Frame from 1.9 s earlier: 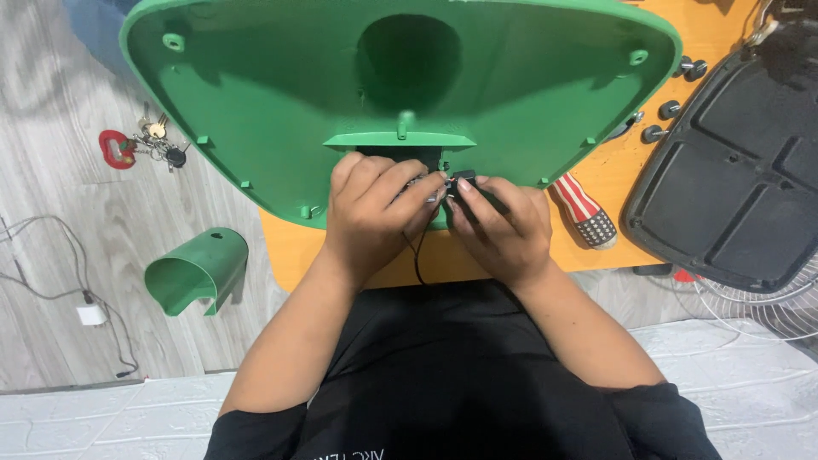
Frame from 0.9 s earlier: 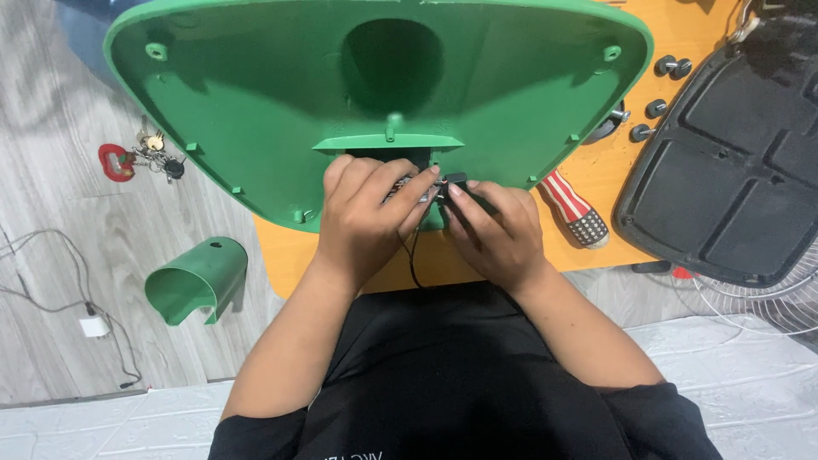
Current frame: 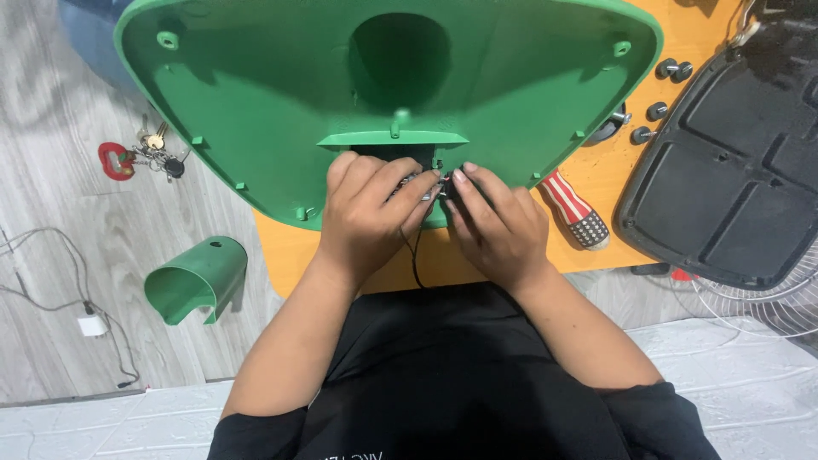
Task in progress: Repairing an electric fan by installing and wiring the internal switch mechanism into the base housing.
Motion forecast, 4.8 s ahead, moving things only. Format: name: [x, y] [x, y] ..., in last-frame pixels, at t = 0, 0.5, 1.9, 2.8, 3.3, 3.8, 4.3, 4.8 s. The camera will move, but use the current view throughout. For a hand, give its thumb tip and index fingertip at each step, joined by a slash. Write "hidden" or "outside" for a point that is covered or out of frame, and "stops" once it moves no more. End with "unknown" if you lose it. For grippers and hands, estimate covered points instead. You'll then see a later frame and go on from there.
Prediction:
green fan base housing: [394, 109] [374, 108] [350, 96] [380, 98] [383, 100] [388, 100] [389, 96] [392, 93]
black capacitor with wires: [454, 185] [470, 198] stops
flag-pattern screwdriver: [566, 201] [566, 201] [701, 274] [616, 314] [586, 317] [555, 325] [625, 307] [656, 283]
left hand: [434, 186]/[436, 171] [435, 183]/[436, 168] [434, 184]/[435, 166] [443, 174]/[445, 159] [443, 174]/[444, 158] [444, 176]/[444, 158] [431, 193]/[444, 158] [414, 207]/[441, 191]
right hand: [454, 197]/[450, 173] [500, 224]/[504, 209] [745, 318]/outside [658, 373]/[742, 399] [598, 376]/[692, 407] [553, 405]/[601, 427] [672, 377]/[770, 394] [747, 333]/[815, 336]

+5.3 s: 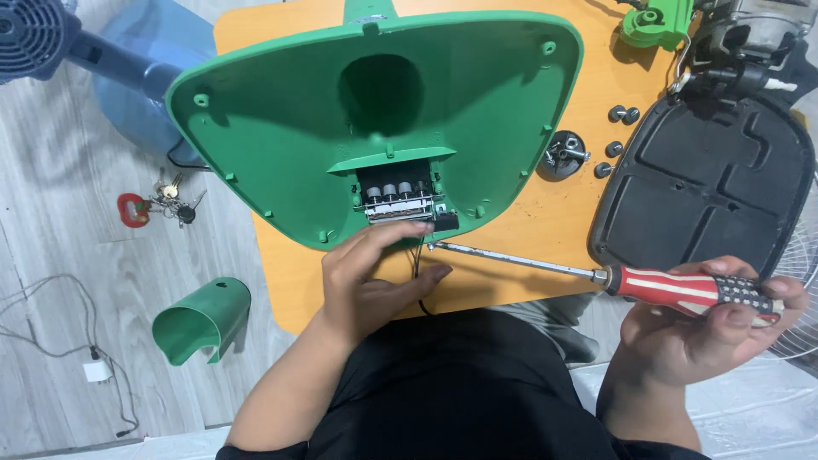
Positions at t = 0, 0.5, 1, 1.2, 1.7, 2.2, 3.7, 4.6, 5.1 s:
green fan base housing: [380, 132] [380, 132] [380, 132] [380, 132] [380, 132] [380, 132] [360, 131] [368, 129] [358, 125]
flag-pattern screwdriver: [639, 284] [637, 302] [618, 307] [621, 298] [613, 266] [724, 256] [676, 268] [567, 258] [563, 243]
left hand: [443, 269]/[422, 227] [421, 275]/[421, 267] [388, 303]/[406, 289] [405, 312]/[421, 294] [408, 287]/[409, 247] [389, 212]/[394, 169] [379, 212]/[377, 195] [386, 212]/[385, 193] [384, 210]/[384, 192]
right hand: [734, 301]/[778, 284] [732, 329]/[781, 307] [699, 345]/[751, 311] [696, 317]/[733, 284] [684, 276]/[685, 250] [774, 294]/[785, 266] [731, 301]/[752, 280] [566, 298]/[582, 313] [539, 286]/[545, 279]

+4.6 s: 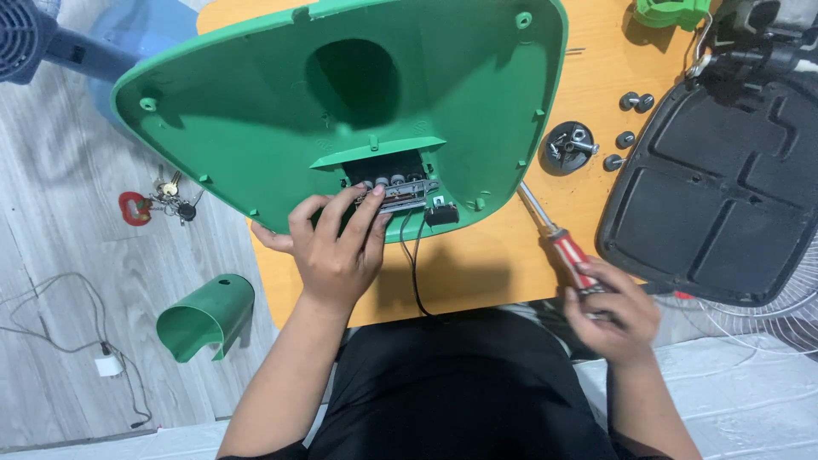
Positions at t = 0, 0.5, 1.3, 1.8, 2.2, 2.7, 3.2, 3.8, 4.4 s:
black capacitor with wires: [441, 215] [441, 215] [440, 214] [451, 199] [447, 221] [458, 245] [453, 240] [417, 202] [434, 209]
flag-pattern screwdriver: [569, 253] [553, 241] [571, 250] stops
right hand: [570, 292]/[587, 307] [540, 280]/[546, 273] [447, 224]/[456, 213] [452, 215]/[453, 218] [451, 232]/[448, 234] [454, 257]/[449, 243] [458, 248]/[449, 235] [452, 187]/[423, 184] [432, 210]/[437, 215]

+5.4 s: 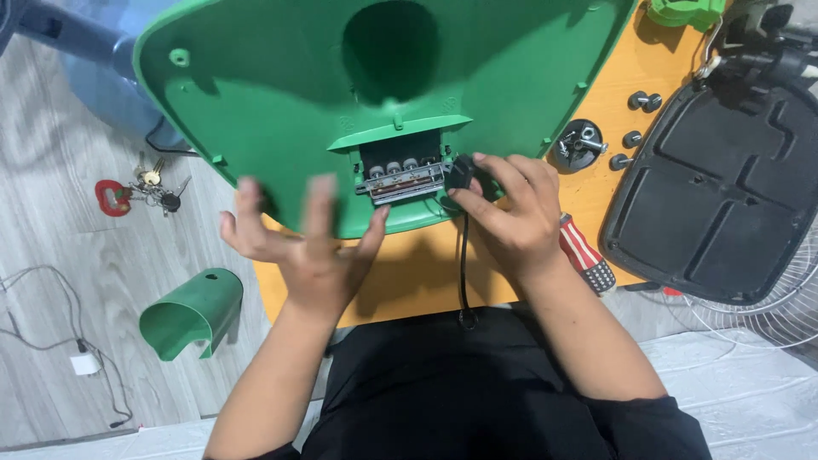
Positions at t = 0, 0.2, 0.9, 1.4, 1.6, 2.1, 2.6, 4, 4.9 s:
green fan base housing: [386, 97] [370, 102] [403, 123] [400, 171] [389, 186] [382, 204] [415, 137] [424, 162] [417, 167]
metal push-button switch assembly: [404, 181] [404, 181] [404, 181] [404, 181] [402, 290] [412, 275] [417, 246] [424, 268] [433, 274]
black capacitor with wires: [460, 174] [454, 177] [478, 211] [503, 275] [494, 273] [484, 261] [536, 206] [531, 271] [515, 287]
left hand: [378, 204]/[327, 180] [381, 226]/[230, 214] [362, 225]/[292, 200] [381, 334]/[316, 289] [368, 320]/[368, 274] [401, 284]/[403, 251] [343, 336]/[156, 289] [441, 352]/[484, 294] [430, 342]/[454, 301]
right hand: [466, 183]/[458, 186] [464, 186]/[454, 190] [487, 217]/[473, 240] [507, 287]/[502, 301] [495, 287]/[490, 294] [486, 273]/[485, 278] [536, 237]/[536, 234] [546, 320]/[538, 310] [523, 326]/[522, 316]

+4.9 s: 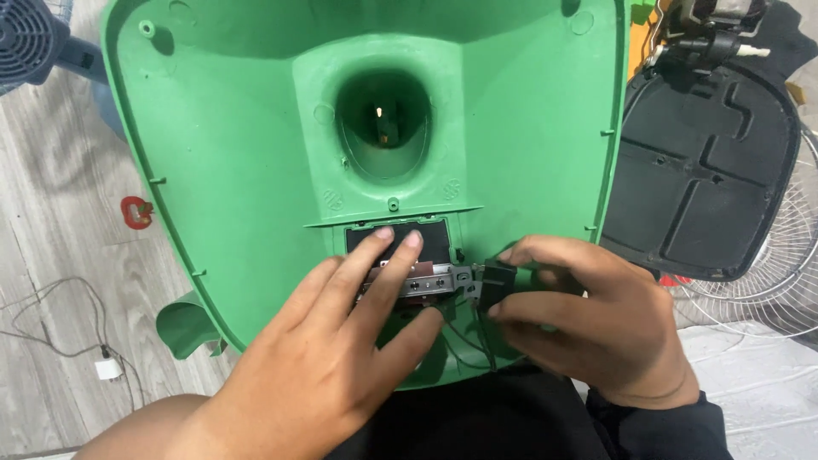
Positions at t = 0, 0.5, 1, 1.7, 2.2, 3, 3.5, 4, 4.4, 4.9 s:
green fan base housing: [377, 176] [397, 167] [387, 194] [388, 190] [398, 182] [415, 169] [415, 168] [409, 171] [405, 169] [399, 169]
metal push-button switch assembly: [415, 280] [410, 284] [413, 300] [428, 299] [418, 285] [410, 277] [407, 277] [404, 281] stops
black capacitor with wires: [495, 286] [505, 283] [501, 296] [507, 301] [512, 289] [496, 279] stops
left hand: [407, 342]/[427, 301] [399, 343]/[422, 292] [408, 362]/[444, 280] [400, 317]/[438, 265] [422, 334]/[448, 274] [421, 328]/[459, 292] [430, 332]/[460, 301] [421, 330]/[465, 288] [417, 328]/[464, 283] [421, 323]/[462, 280]
right hand: [507, 325]/[501, 314] [510, 325]/[504, 312] [498, 327]/[493, 311] [504, 331]/[508, 312] [508, 321]/[513, 302] [506, 333]/[502, 302] [503, 324]/[496, 296] [499, 319]/[494, 300] [500, 320]/[494, 296] [497, 319]/[492, 293]

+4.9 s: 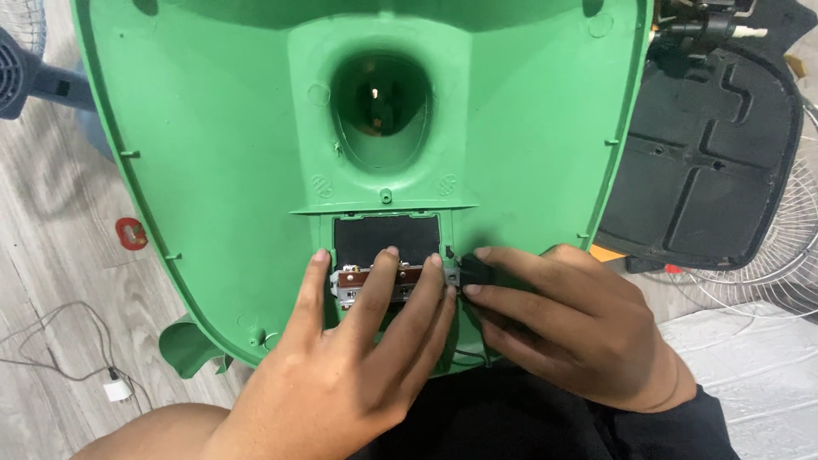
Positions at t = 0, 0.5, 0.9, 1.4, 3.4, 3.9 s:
green fan base housing: [373, 166] [371, 167] [367, 169] [359, 167] [358, 175] [359, 176]
flag-pattern screwdriver: hidden hidden hidden hidden [777, 283] [754, 298]
left hand: [406, 323]/[444, 276] [409, 326]/[448, 276] [407, 327]/[446, 277] [404, 329]/[449, 279] [426, 348]/[453, 288] [430, 348]/[445, 291]
right hand: [487, 314]/[478, 289] [488, 314]/[480, 291] [492, 325]/[479, 301] [595, 236]/[615, 213] outside outside

